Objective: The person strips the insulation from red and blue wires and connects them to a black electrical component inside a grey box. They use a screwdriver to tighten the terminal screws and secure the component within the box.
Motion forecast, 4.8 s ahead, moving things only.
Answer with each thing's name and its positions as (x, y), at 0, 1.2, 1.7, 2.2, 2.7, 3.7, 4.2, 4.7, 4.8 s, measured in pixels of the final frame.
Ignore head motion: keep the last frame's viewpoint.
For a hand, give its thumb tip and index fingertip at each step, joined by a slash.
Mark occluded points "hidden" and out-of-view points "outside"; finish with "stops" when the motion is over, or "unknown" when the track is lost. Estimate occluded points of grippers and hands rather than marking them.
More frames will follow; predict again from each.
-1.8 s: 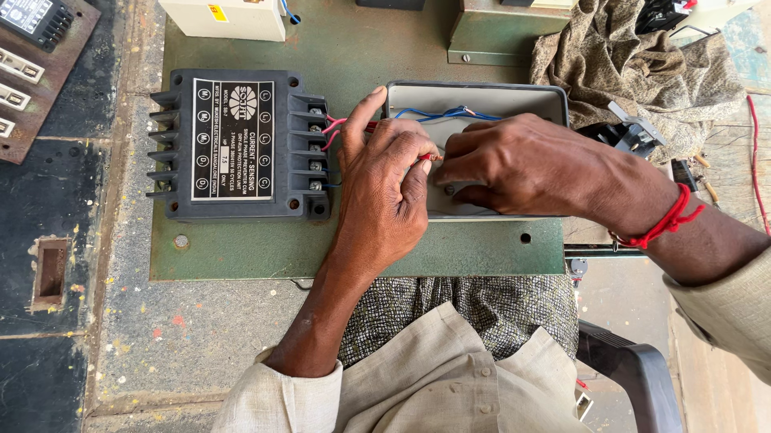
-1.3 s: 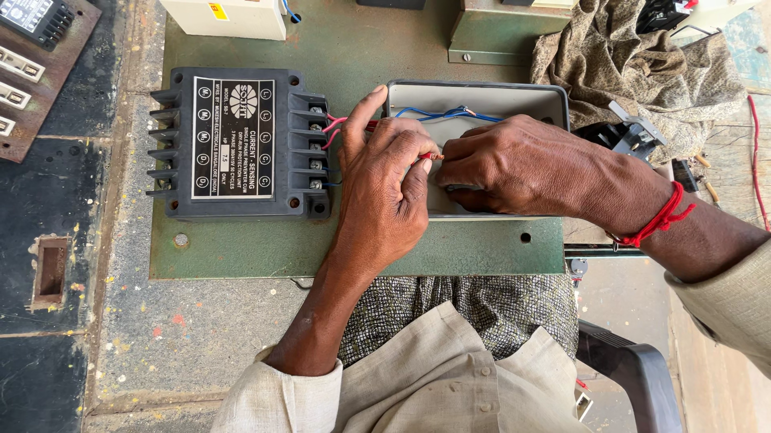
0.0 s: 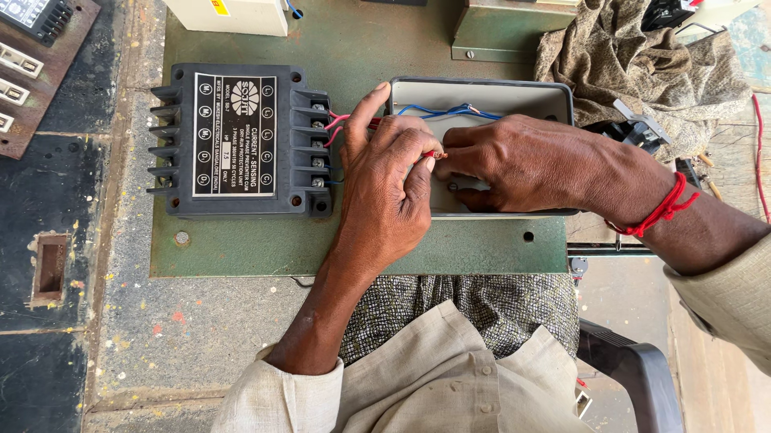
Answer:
black contactor block: (631, 132) (631, 132) (631, 132) (631, 132) (631, 132) (700, 152) (755, 126) outside outside
bunch of red wires: (434, 154) (434, 156) (432, 155) (433, 156) (430, 154) (409, 150) (362, 128) stops
left hand: (426, 157)/(436, 152) (427, 157)/(436, 155) (429, 157)/(436, 155) (426, 159)/(436, 155) (422, 160)/(436, 154) (437, 177)/(448, 155) (437, 179)/(442, 183) (433, 182)/(435, 180) (432, 183)/(434, 182)
right hand: (461, 200)/(441, 178) (460, 205)/(446, 180) (458, 199)/(447, 179) (468, 186)/(457, 168) (646, 174)/(672, 144) (590, 186)/(660, 103) (585, 183)/(648, 107) (585, 177)/(644, 106) (584, 177)/(644, 106)

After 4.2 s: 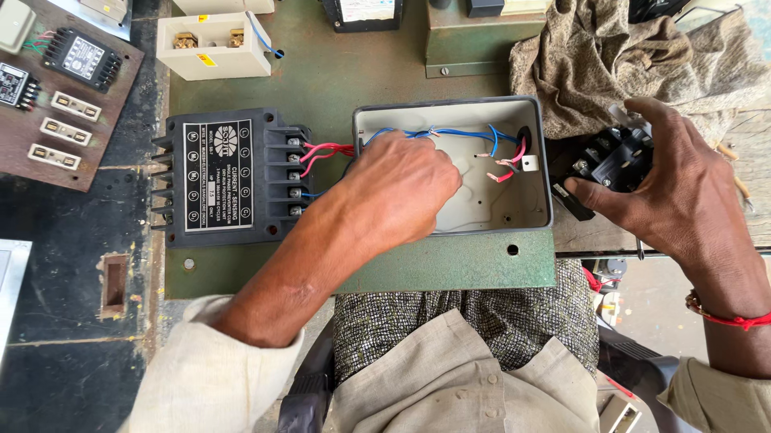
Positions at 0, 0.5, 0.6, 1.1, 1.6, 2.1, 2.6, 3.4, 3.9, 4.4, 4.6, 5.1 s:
black contactor block: (610, 162) (649, 148) (657, 146) (656, 152) (649, 157) (600, 171) (713, 140) hidden (291, 213) (185, 259) (165, 256) (179, 249)
bunch of red wires: (347, 150) (347, 150) (347, 150) (347, 150) (347, 150) hidden hidden hidden (388, 175) (396, 174) (398, 177) (402, 176)
left hand: (415, 196)/(421, 199) (413, 198)/(417, 196) (413, 199)/(415, 197) (407, 203)/(408, 199) (409, 200)/(409, 195) (398, 179)/(410, 179) (395, 192)/(410, 183) (372, 186)/(376, 172) (359, 163)/(357, 157) (362, 162)/(358, 153) (366, 165)/(363, 157) (373, 169)/(371, 153)
right hand: (575, 188)/(635, 104) (574, 182)/(631, 102) (573, 182)/(630, 103) (576, 184)/(632, 103) (572, 181)/(631, 101) (568, 189)/(631, 103) (606, 209)/(730, 84) (489, 218)/(522, 24) (420, 206)/(404, 45) (444, 227)/(403, 98) (452, 228)/(423, 94) (450, 225)/(423, 93)

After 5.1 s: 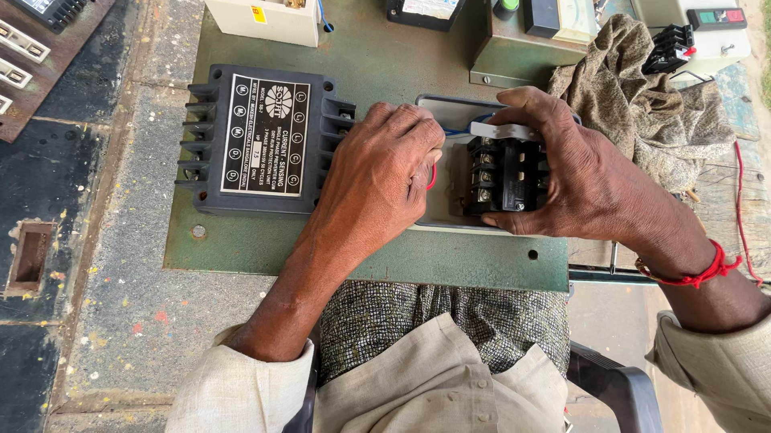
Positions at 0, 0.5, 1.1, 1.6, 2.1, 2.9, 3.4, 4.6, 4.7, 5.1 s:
green-handled screwdriver: (613, 255) (613, 255) (613, 255) (613, 255) (613, 255) (613, 255) (613, 255) (630, 204) (636, 214) (613, 266)
bunch of red wires: (432, 176) (433, 177) (434, 176) (435, 177) (438, 178) hidden hidden (407, 149) stops
left hand: (431, 161)/(436, 144) (426, 161)/(436, 143) (430, 161)/(438, 141) (429, 164)/(439, 143) (441, 165)/(445, 150) (449, 168)/(455, 153) (446, 172)/(451, 158) (528, 221)/(555, 115) stops
right hand: (497, 226)/(506, 96) (499, 223)/(503, 96) (501, 218)/(503, 91) (500, 219)/(507, 93) (501, 219)/(500, 106) (508, 225)/(498, 119) (515, 230)/(505, 124) (620, 212)/(618, 205) (628, 225)/(624, 215) (628, 277)/(607, 271)

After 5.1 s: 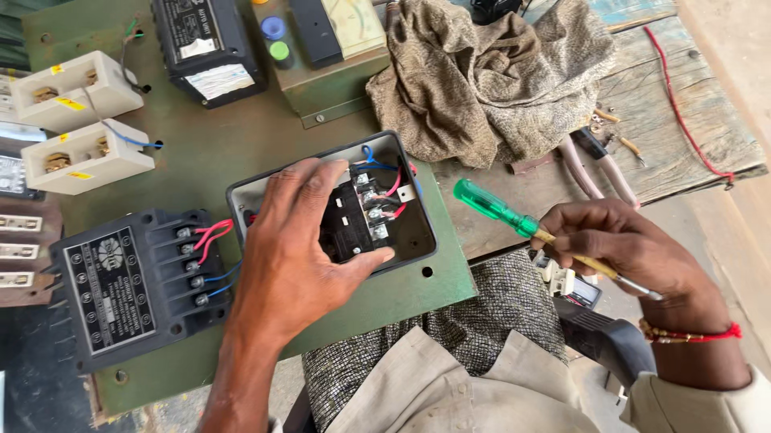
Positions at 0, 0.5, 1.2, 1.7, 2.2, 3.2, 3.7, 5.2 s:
green-handled screwdriver: (542, 235) (519, 200) (478, 208) (461, 223) (536, 178) (587, 153) (512, 168) (559, 172)
pink-handled pliers: (588, 156) (588, 156) (588, 156) (588, 156) (588, 156) (588, 156) (588, 156) (619, 248)
left hand: (383, 257)/(341, 159) (384, 257)/(338, 160) (388, 256)/(332, 159) (434, 133)/(464, 144) (551, 39)/(565, 80) (590, 189)/(618, 135) (529, 176)/(539, 165) (489, 87)/(498, 141)
right hand: (564, 240)/(544, 239) (531, 228)/(508, 233) (499, 233)/(462, 236) (484, 250)/(461, 267) (542, 206)/(514, 219) (584, 201)/(557, 203) (576, 191)/(609, 158) (552, 244)/(518, 223)

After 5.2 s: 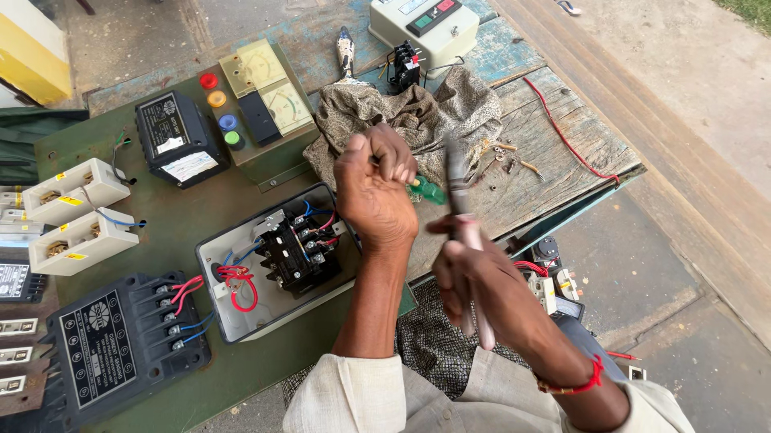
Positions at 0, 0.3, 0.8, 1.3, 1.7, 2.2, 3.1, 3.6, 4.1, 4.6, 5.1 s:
green-handled screwdriver: (422, 189) (416, 185) (406, 187) (396, 194) (392, 192) (458, 159) (488, 172) (471, 182) (449, 181) (451, 192) (445, 194)
pink-handled pliers: (465, 235) (539, 215) (427, 246) (430, 201) (419, 164) (401, 179) stops
left hand: (354, 140)/(380, 175) (352, 143)/(369, 178) (339, 138)/(357, 172) (332, 130)/(343, 174) (327, 128)/(338, 171) (352, 120)/(367, 171) (471, 185)/(458, 205) (467, 191)/(466, 196) (457, 183)/(451, 196) (450, 189)/(451, 202) (456, 200)/(463, 195)
right hand: (448, 248)/(431, 239) (476, 251)/(483, 210) (437, 265)/(427, 243) (426, 231)/(445, 206) (418, 209)/(422, 168) (462, 177)/(460, 170) (496, 187)/(491, 162) (460, 180)/(469, 160) (427, 141)/(439, 145) (457, 106)/(465, 163) (478, 97)/(480, 144)

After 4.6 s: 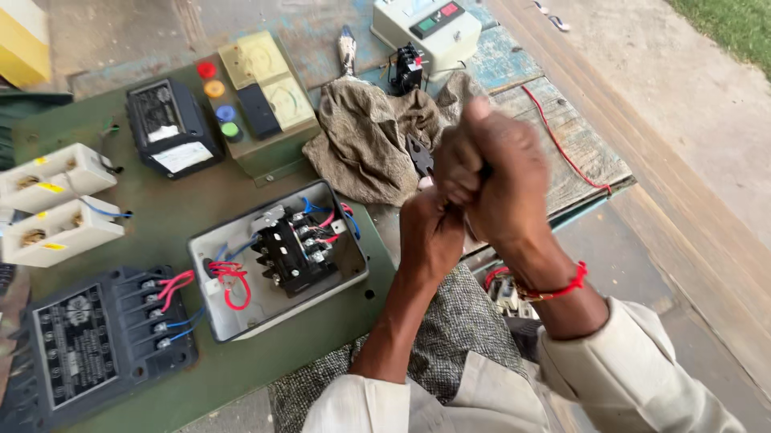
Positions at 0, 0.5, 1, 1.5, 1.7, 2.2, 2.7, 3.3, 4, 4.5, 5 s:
black contactor block: (293, 250) (293, 250) (293, 250) (308, 254) stops
green-handled screwdriver: (464, 195) (456, 196) (407, 177) (339, 195) (332, 200) (317, 203) (323, 204) (318, 204) (330, 211) (323, 221) (324, 221)
left hand: (457, 192)/(456, 205) (462, 203)/(469, 199) (359, 238)/(355, 201) (318, 289)/(281, 200) stops
right hand: (490, 110)/(488, 167) (503, 102)/(500, 150) (491, 54)/(469, 121) (376, 83)/(371, 138) (372, 87)/(363, 143) (353, 107)/(350, 159) (364, 123)/(358, 170) (353, 130)/(347, 168) (325, 215)/(322, 157) (327, 232)/(313, 166) (337, 223)/(324, 161)

